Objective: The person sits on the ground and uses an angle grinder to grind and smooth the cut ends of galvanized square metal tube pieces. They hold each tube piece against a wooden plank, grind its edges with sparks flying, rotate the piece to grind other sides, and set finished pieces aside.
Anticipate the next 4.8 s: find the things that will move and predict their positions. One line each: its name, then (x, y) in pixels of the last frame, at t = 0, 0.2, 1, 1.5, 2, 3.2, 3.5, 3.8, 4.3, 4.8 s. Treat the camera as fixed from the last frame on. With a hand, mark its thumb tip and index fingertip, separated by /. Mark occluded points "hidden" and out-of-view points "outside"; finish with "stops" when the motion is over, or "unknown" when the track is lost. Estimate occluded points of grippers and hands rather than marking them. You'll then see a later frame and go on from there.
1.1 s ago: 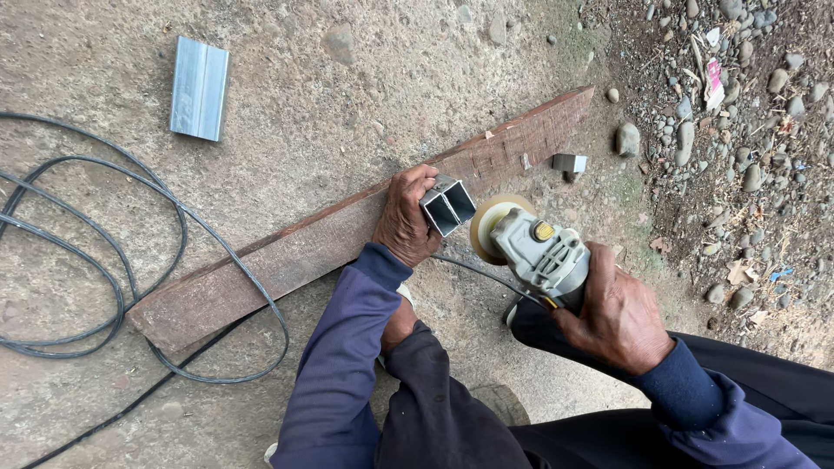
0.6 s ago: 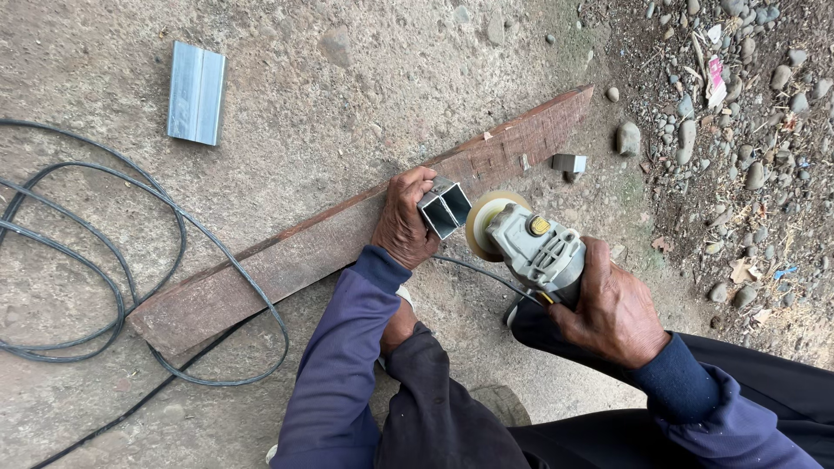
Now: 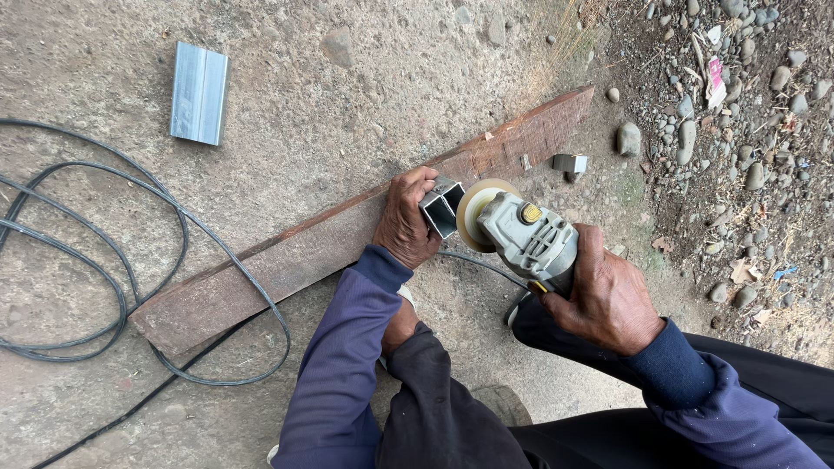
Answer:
angle grinder: (529, 240) (532, 234) (530, 215) (530, 206) (527, 203) (523, 197) (522, 198) (522, 198) (521, 201) (520, 204)
right hand: (550, 294)/(573, 230) (549, 290)/(574, 224) (537, 266)/(573, 207) (537, 260)/(572, 196) (535, 253)/(571, 194) (532, 248)/(569, 187) (532, 248)/(568, 188) (532, 250)/(568, 186) stops

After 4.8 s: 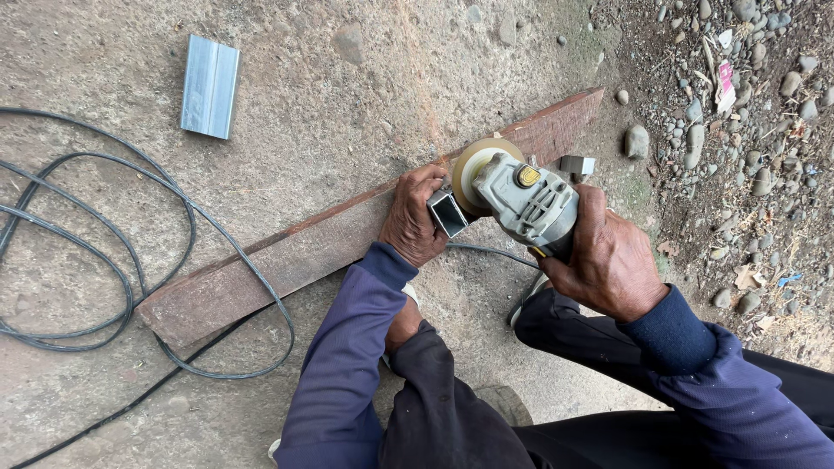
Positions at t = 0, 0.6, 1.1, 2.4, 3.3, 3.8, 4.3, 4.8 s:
angle grinder: (528, 205) (525, 207) (529, 219) (527, 237) (522, 246) (550, 236) (625, 243) (609, 245)
pair of short galvanized square tubes: (451, 212) (450, 213) (450, 210) (423, 259) (434, 275) (432, 244) (243, 97) (312, 120)
left hand: (473, 209)/(443, 168) (473, 208)/(443, 168) (467, 210)/(446, 168) (418, 272)/(429, 224) (437, 286)/(452, 258) (445, 263)/(420, 205) (275, 105)/(185, 73) (349, 158)/(286, 128)
right hand: (543, 255)/(574, 189) (542, 258)/(570, 194) (548, 270)/(576, 206) (535, 293)/(559, 226) (537, 303)/(555, 228) (558, 298)/(586, 240) (596, 277)/(641, 226) (605, 243)/(600, 215)

